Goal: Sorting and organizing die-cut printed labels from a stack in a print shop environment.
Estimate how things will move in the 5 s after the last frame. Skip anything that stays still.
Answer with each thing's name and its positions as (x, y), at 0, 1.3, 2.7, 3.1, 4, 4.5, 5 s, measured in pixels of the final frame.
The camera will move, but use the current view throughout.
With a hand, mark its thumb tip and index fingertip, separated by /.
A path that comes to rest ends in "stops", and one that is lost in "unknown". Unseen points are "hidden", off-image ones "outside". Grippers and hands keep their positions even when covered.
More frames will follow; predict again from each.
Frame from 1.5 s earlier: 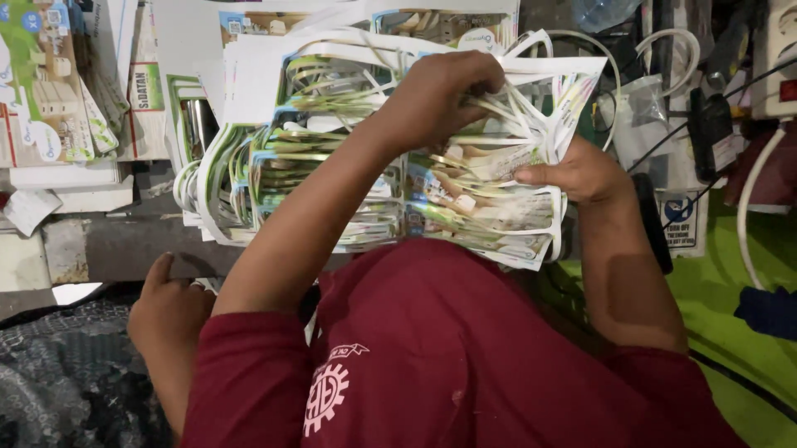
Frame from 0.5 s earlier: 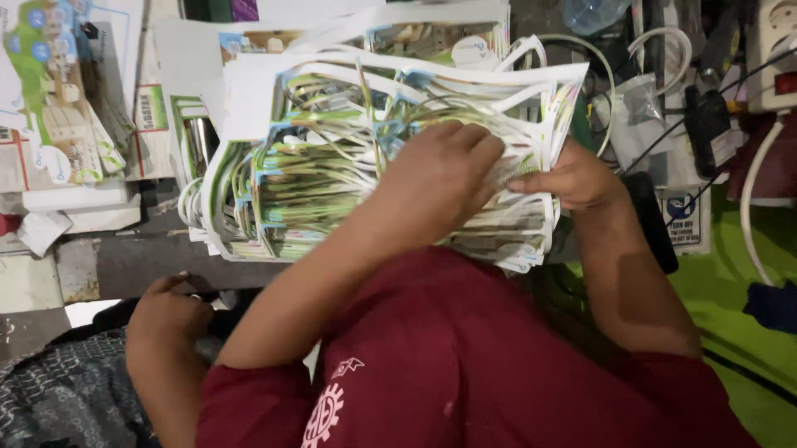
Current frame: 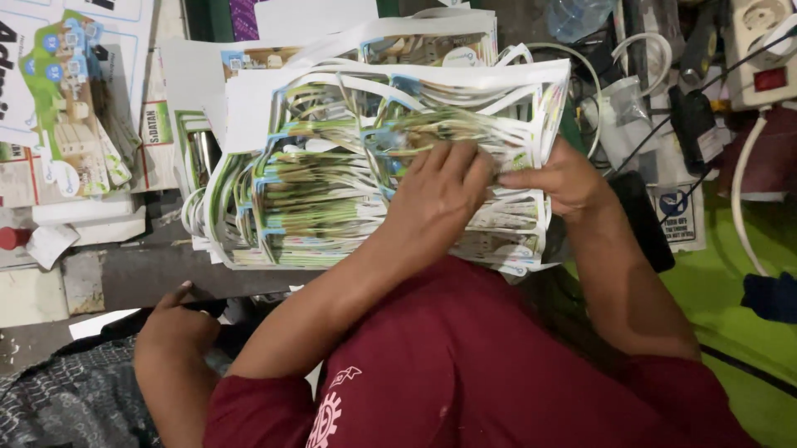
stack of die-cut printed sheets: (380, 162) (381, 162) (398, 164) (369, 180) stops
bunch of green die-cut labels: hidden (483, 172) (477, 149) (410, 75) (400, 222) (397, 208) outside
left hand: (483, 181)/(482, 167) (474, 186)/(479, 174) (462, 158)/(441, 174) (371, 52)/(399, 66) (408, 186)/(449, 176) (402, 193)/(456, 188) outside
right hand: (502, 190)/(496, 144) (520, 148)/(511, 149) (535, 151)/(538, 141) (557, 125)/(564, 89) (458, 181)/(376, 148) (452, 195)/(396, 138) outside

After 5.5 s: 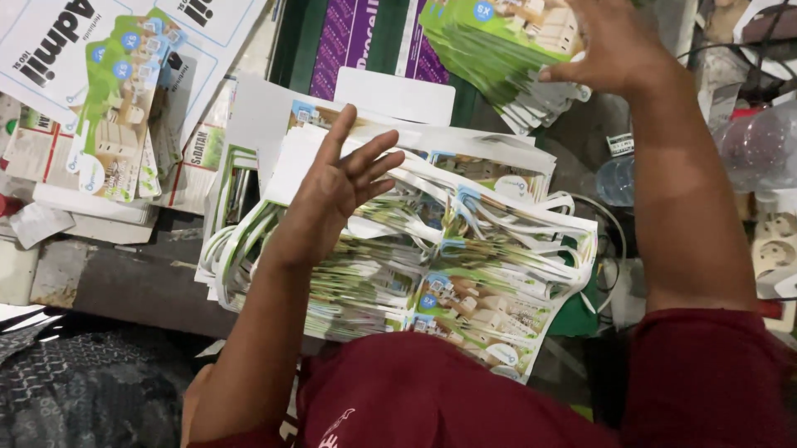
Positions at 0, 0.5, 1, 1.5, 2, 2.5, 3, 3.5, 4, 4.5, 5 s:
stack of die-cut printed sheets: (430, 255) (430, 255) (424, 224) (425, 224) (435, 222) (436, 222) (438, 237) (427, 230) stops
left hand: (332, 172)/(352, 110) (452, 284)/(461, 286) (503, 269)/(513, 246) (500, 290)/(515, 274) (539, 284)/(533, 283) (535, 277)/(526, 262) (537, 285)/(533, 272) (509, 292)/(512, 275) (499, 299)/(512, 296) (486, 300)/(503, 295) (480, 305)/(500, 294)
right hand: (552, 78)/outside (588, 158)/(635, 146) (542, 277)/(556, 261) (527, 300)/(538, 290) (565, 293)/(554, 285) (534, 304)/(544, 283) (527, 300)/(525, 291) (551, 282)/(540, 279) (529, 311)/(528, 298) (537, 328)/(530, 283) (532, 311)/(542, 260)

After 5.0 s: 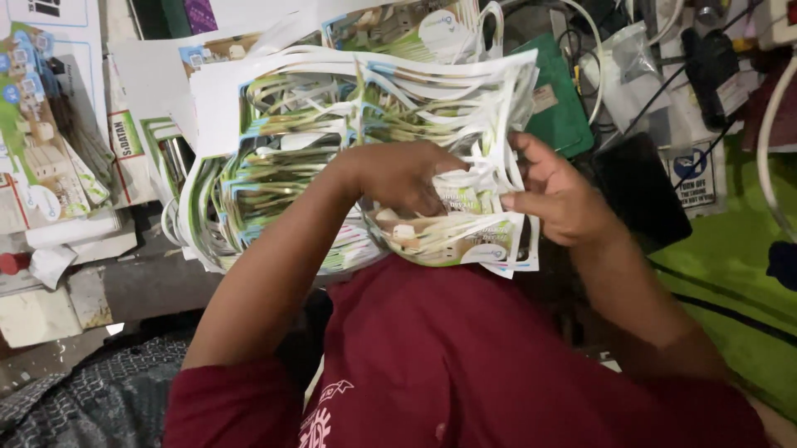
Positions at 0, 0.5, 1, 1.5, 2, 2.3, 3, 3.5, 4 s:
stack of die-cut printed sheets: (361, 156) (363, 143) (377, 150) (345, 156) (332, 169) (327, 179) (300, 198) (290, 199) (259, 224)
bunch of green die-cut labels: (448, 202) (459, 162) (464, 162) (432, 169) (414, 171) (414, 184) (420, 189) (430, 168) (434, 164)
left hand: (438, 217)/(460, 197) (475, 175)/(478, 131) (460, 156)/(476, 129) (439, 155)/(429, 147) (357, 227)/(344, 203) (389, 223)/(349, 199) (387, 239)/(355, 206) (376, 233)/(364, 214) (383, 243)/(379, 246)
right hand: (500, 202)/(497, 140) (502, 187)/(506, 167) (516, 212)/(515, 162) (449, 184)/(429, 171) (415, 187)/(414, 149) (411, 203)/(417, 178) (410, 198)/(404, 185) (404, 176)/(399, 137) (417, 160)/(408, 150)

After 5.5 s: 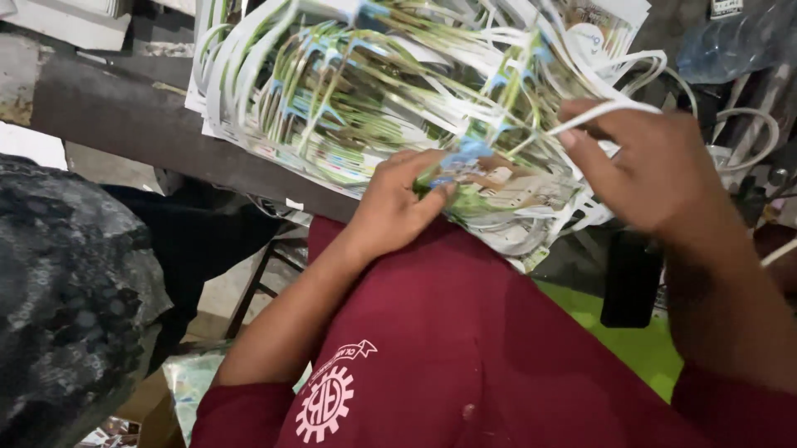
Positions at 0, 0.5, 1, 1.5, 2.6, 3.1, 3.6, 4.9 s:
stack of die-cut printed sheets: (479, 112) (479, 102) (479, 102) (479, 102) (479, 102) (479, 102) (479, 102) (443, 120)
bunch of green die-cut labels: (504, 187) (468, 137) (472, 66) (452, 48) outside outside hidden hidden
left hand: (446, 191)/(457, 156) (383, 128)/(382, 115) (453, 96)/(462, 9) (497, 21)/outside outside (399, 122)/(323, 16) (390, 202)/(388, 166) (409, 211)/(387, 177)
right hand: (571, 143)/(570, 119) (570, 167)/(548, 151) (434, 160)/(559, 28) (458, 159)/(483, 41) (586, 8)/outside outside (500, 29)/(504, 17) (449, 222)/(454, 188)

